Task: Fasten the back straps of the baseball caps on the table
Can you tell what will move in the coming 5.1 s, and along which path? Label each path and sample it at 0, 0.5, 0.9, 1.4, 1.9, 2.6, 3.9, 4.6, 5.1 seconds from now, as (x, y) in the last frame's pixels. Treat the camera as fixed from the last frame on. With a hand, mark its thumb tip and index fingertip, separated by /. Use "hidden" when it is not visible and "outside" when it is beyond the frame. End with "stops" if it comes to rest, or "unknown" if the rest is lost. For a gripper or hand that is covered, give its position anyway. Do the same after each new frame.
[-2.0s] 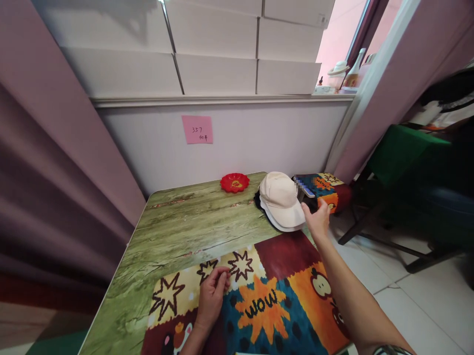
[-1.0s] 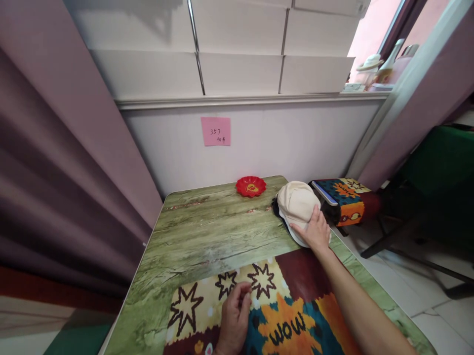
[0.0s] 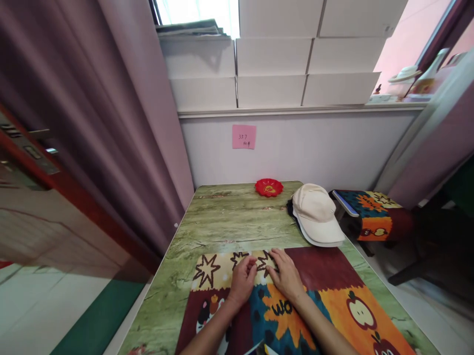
beige baseball cap: (316, 212) (316, 212) (316, 212) (316, 212) (316, 212) (316, 212) (316, 212) (318, 205) (280, 222)
left hand: (257, 266)/(259, 263) (256, 266)/(259, 265) (256, 248)/(250, 230) (242, 201)/(234, 168) (244, 211)/(238, 177) (246, 223)/(241, 189) (251, 267)/(252, 255) (252, 272)/(253, 260) (251, 239)/(258, 234)
right hand: (270, 267)/(269, 254) (270, 267)/(268, 255) (270, 249)/(271, 232) (274, 194)/(273, 167) (281, 201)/(278, 173) (284, 213)/(283, 186) (295, 217)/(302, 207) (313, 201)/(341, 188) (287, 226)/(294, 212)

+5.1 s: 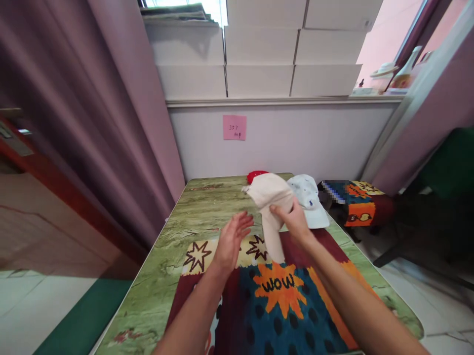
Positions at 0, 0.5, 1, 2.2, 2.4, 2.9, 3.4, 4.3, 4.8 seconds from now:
beige baseball cap: (270, 204) (242, 227) (237, 230) (239, 241) (242, 241) (243, 239) (256, 245) (185, 226) (187, 222)
left hand: (240, 217)/(247, 215) (247, 236)/(251, 229) (238, 246)/(242, 237) (235, 244)/(233, 247) (232, 241)/(229, 246) (226, 222)/(226, 224) (231, 256)/(233, 249) (165, 248)/(162, 240) unknown
right hand: (274, 204)/(282, 193) (253, 254)/(252, 238) (244, 235)/(238, 230) (249, 232)/(246, 234) (273, 215)/(266, 212) (264, 236)/(262, 233) (279, 220)/(278, 220) (270, 221)/(268, 222) (301, 184)/(313, 179)

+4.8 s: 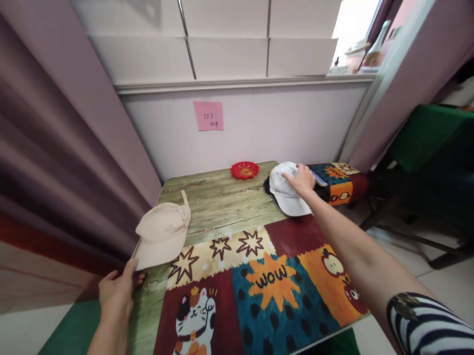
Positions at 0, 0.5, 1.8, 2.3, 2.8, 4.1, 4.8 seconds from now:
white cap with small dark emblem: (288, 188) (294, 178) (242, 281) (244, 284) (243, 283) (254, 257) (158, 219)
right hand: (285, 174)/(297, 167) (300, 162)/(302, 163) (245, 242)/(245, 248) (245, 256)/(252, 264) (241, 253)/(248, 260) unknown

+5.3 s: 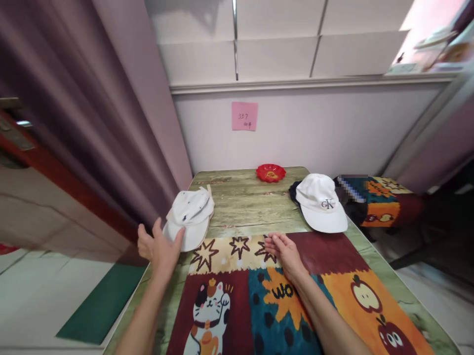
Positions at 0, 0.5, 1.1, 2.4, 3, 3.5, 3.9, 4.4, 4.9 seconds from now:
white CK logo cap: (321, 202) (321, 202) (307, 184) (262, 218) (250, 210) (255, 225) (256, 217) (185, 213) (188, 213)
right hand: (271, 234)/(269, 236) (315, 182)/(329, 177) (324, 173)/(323, 177) (262, 197)/(262, 203) (286, 201)/(270, 193) (281, 198)/(271, 196) (282, 210)/(274, 205) (267, 226)/(261, 229) (268, 228)/(266, 230)

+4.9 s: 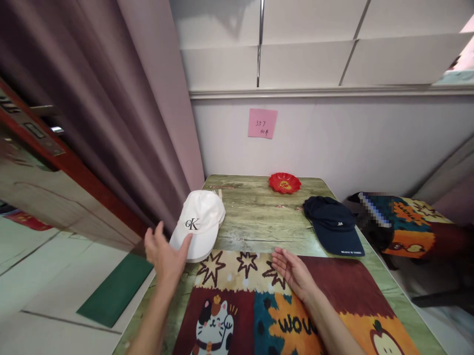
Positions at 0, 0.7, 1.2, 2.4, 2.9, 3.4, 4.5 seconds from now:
navy baseball cap: (333, 224) (333, 224) (335, 216) (281, 258) (276, 277) (259, 306) (274, 275)
left hand: (188, 233)/(159, 223) (216, 225)/(193, 212) unknown
right hand: (281, 250)/(278, 250) (311, 217)/(310, 217) (340, 206)/(341, 207) (302, 228)/(292, 222) (287, 240)/(290, 253) (295, 260)/(298, 274) (293, 254)/(285, 247)

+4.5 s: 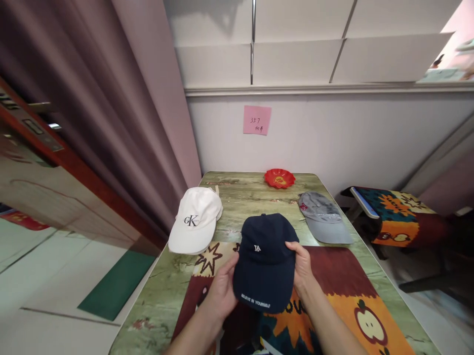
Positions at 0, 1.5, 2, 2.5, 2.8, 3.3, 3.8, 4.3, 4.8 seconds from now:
navy baseball cap: (265, 260) (200, 216) stops
grey cap with pink logo: (324, 217) (324, 217) (322, 210) (275, 240) (290, 230) (273, 246) (266, 249) (265, 251) (263, 241)
left hand: (244, 257)/(250, 254) (204, 206)/(184, 196) (239, 228)/(236, 226) (264, 198)/(262, 197) (288, 225)/(292, 225) (267, 229)/(268, 236) (260, 230)/(261, 228) (264, 229)/(259, 227) (267, 233)/(265, 221)
right hand: (283, 241)/(276, 236) (323, 200)/(329, 197) (315, 209)/(315, 211) (270, 264)/(268, 265) (272, 274)/(269, 260) (273, 224)/(264, 220) (265, 229)/(262, 225) (268, 227)/(264, 226) (270, 227)/(267, 230)

